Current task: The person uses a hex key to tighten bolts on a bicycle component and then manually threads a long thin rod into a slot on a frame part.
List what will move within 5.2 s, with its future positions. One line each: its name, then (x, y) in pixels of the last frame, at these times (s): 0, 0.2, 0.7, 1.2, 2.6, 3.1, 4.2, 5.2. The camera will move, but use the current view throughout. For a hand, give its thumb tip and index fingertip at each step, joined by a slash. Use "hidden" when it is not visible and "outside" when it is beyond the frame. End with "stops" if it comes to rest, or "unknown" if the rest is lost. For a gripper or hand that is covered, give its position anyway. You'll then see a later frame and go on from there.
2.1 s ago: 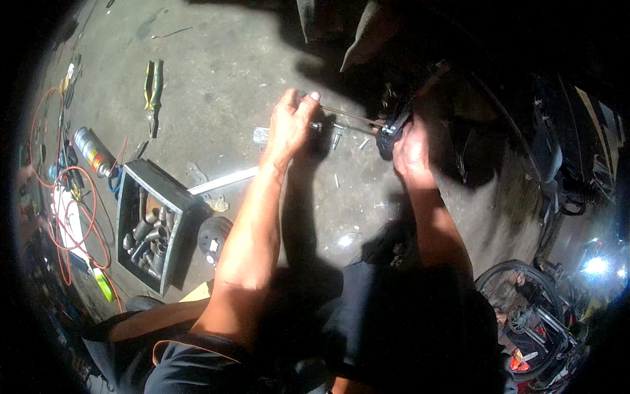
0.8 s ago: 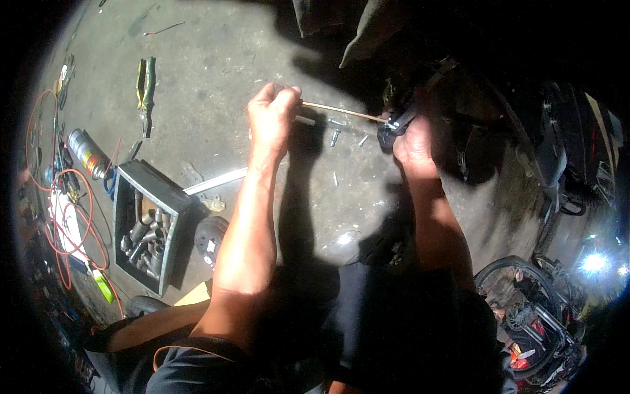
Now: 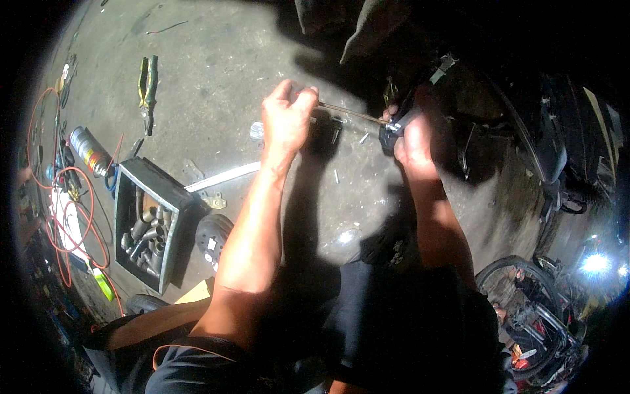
T-handle hex key with black and orange grip: (335, 108) (333, 104) (335, 106) (343, 107) (346, 117) (338, 103) (336, 108) (338, 104)
left hand: (313, 90)/(310, 96) (308, 85)/(306, 93) (311, 86)/(310, 94) (327, 87)/(320, 87) (335, 99)/(342, 108) (278, 75)/(289, 72) (309, 74)/(321, 86) (311, 74)/(317, 91)
right hand: (420, 89)/(400, 100) (424, 89)/(401, 99) (419, 89)/(408, 92) (422, 90)/(409, 91) (433, 97)/(407, 99) (425, 91)/(399, 97) (431, 91)/(402, 99) (430, 94)/(404, 100)

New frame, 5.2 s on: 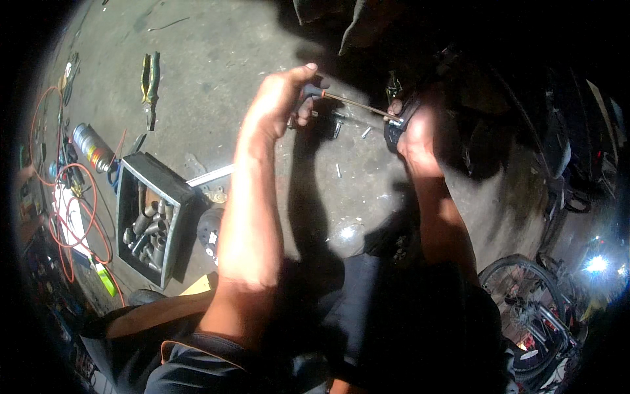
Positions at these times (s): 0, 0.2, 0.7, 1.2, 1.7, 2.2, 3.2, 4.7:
left hand: (309, 68)/(315, 86) (304, 70)/(326, 85) (278, 75)/(302, 72) (298, 77)/(297, 96) (299, 73)/(308, 87) (302, 85)/(305, 80) (282, 103)/(302, 78) (334, 87)/(338, 94)

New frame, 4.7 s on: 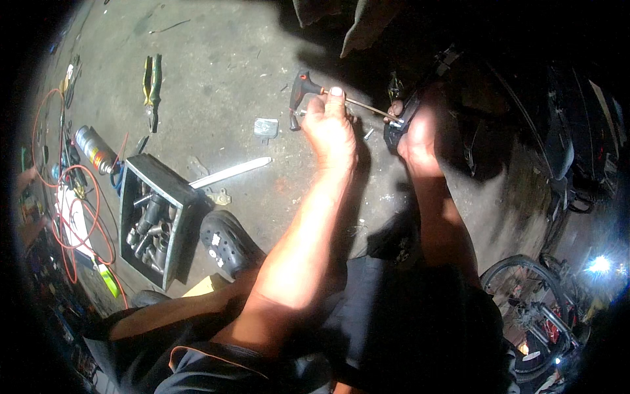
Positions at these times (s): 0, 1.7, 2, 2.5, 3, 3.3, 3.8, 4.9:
T-handle hex key with black and orange grip: (340, 97) (348, 106) (294, 120) (397, 157) (391, 211) (373, 188) (391, 190) (377, 181)
left hand: (340, 89)/(344, 95) (314, 62)/(313, 56) (313, 66)/(317, 67) (408, 102)/(386, 101) (395, 170)/(387, 167) (372, 134)/(362, 128) (403, 138)/(385, 138) (392, 134)/(387, 136)
right hand: (431, 87)/(407, 89) (432, 87)/(401, 95) (429, 90)/(405, 97) (402, 96)/(387, 89) (433, 88)/(402, 96) (423, 88)/(394, 97) (429, 88)/(403, 97) (413, 94)/(392, 92)

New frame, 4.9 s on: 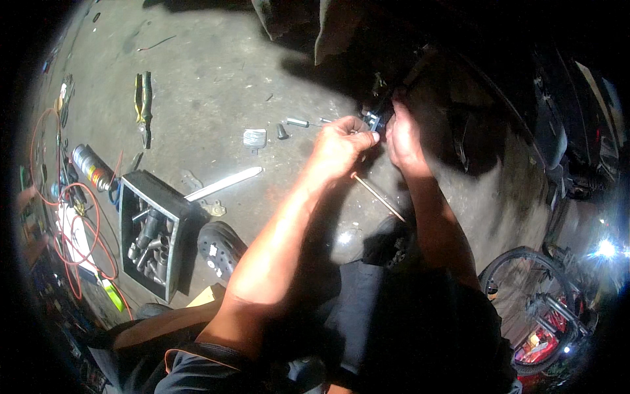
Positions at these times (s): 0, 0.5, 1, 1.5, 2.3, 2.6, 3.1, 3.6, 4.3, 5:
T-handle hex key with black and orange grip: (364, 184) (372, 181) (371, 183) (358, 186) (342, 195) (349, 198) (307, 171) (288, 138) (302, 134) (302, 134)
black brake caliper assembly with bracket: (380, 116) (378, 114) (379, 115) (374, 121) (366, 129) (364, 129) (366, 132) (366, 132) stops
left hand: (376, 136)/(371, 139) (383, 130)/(376, 136) (381, 134)/(376, 137) (371, 143)/(367, 143) (358, 151)/(353, 151) (360, 152)/(356, 155) (309, 120)/(307, 125) (250, 92)/(251, 99) (262, 91)/(260, 98) (262, 90)/(258, 95)
right hand: (395, 94)/(375, 94) (389, 110)/(379, 110) (389, 109)/(382, 109) (391, 124)/(385, 121) (375, 128)/(367, 115) (372, 130)/(366, 115) (377, 127)/(368, 117) (375, 133)/(366, 125) (376, 129)/(366, 121) (369, 140)/(361, 119)

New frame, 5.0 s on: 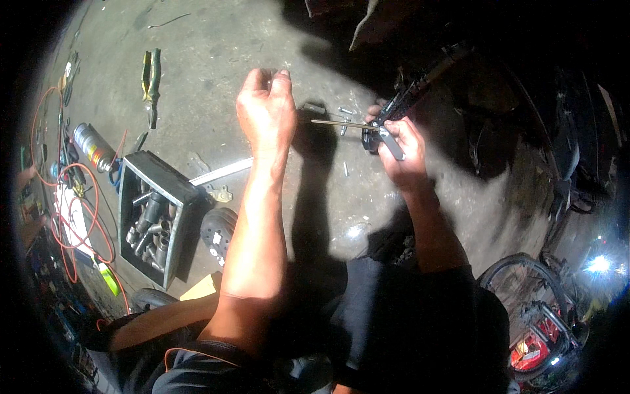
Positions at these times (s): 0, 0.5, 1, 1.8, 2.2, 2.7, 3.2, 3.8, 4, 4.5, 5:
T-handle hex key with black and orange grip: (321, 122) (318, 122) (328, 119) (329, 101) (324, 99) (329, 97) (333, 97) (333, 100) (331, 99) (332, 99) (335, 102)
left hand: (283, 74)/(278, 78) (279, 77)/(275, 82) (288, 69)/(287, 75) (301, 77)/(312, 83) (300, 104)/(283, 77) (298, 85)/(299, 71) (294, 57)/(306, 78) (306, 94)/(305, 82) (303, 95)/(302, 77) (302, 88)/(307, 76) (301, 81)/(307, 81)
right hand: (388, 134)/(381, 112) (389, 128)/(380, 113) (389, 130)/(388, 128) (401, 123)/(386, 115) (398, 118)/(390, 112) (402, 113)/(396, 113) (400, 119)/(393, 113) stops

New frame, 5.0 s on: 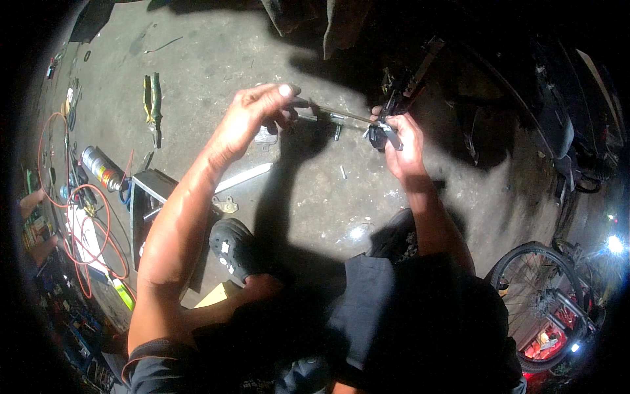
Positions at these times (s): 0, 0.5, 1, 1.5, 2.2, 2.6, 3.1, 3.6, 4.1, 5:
T-handle hex key with black and orange grip: (323, 108) (325, 105) (325, 95) stops
black brake caliper assembly with bracket: (382, 127) (390, 118) stops
left hand: (287, 92)/(295, 92) (294, 107)/(293, 90) (286, 76)/(296, 82) (295, 99)/(289, 81) (297, 97)/(291, 76) (297, 94)/(296, 82) (294, 87)/(296, 81) (297, 94)/(290, 79) (295, 96)/(294, 81) (294, 97)/(290, 75)
right hand: (393, 117)/(385, 114) (399, 110)/(393, 109) (417, 99)/(397, 94) (416, 105)/(397, 102) (415, 103)/(393, 100) (413, 100)/(391, 95) (412, 102)/(390, 100) (412, 102)/(392, 96) (413, 102)/(394, 94) (414, 103)/(396, 99)

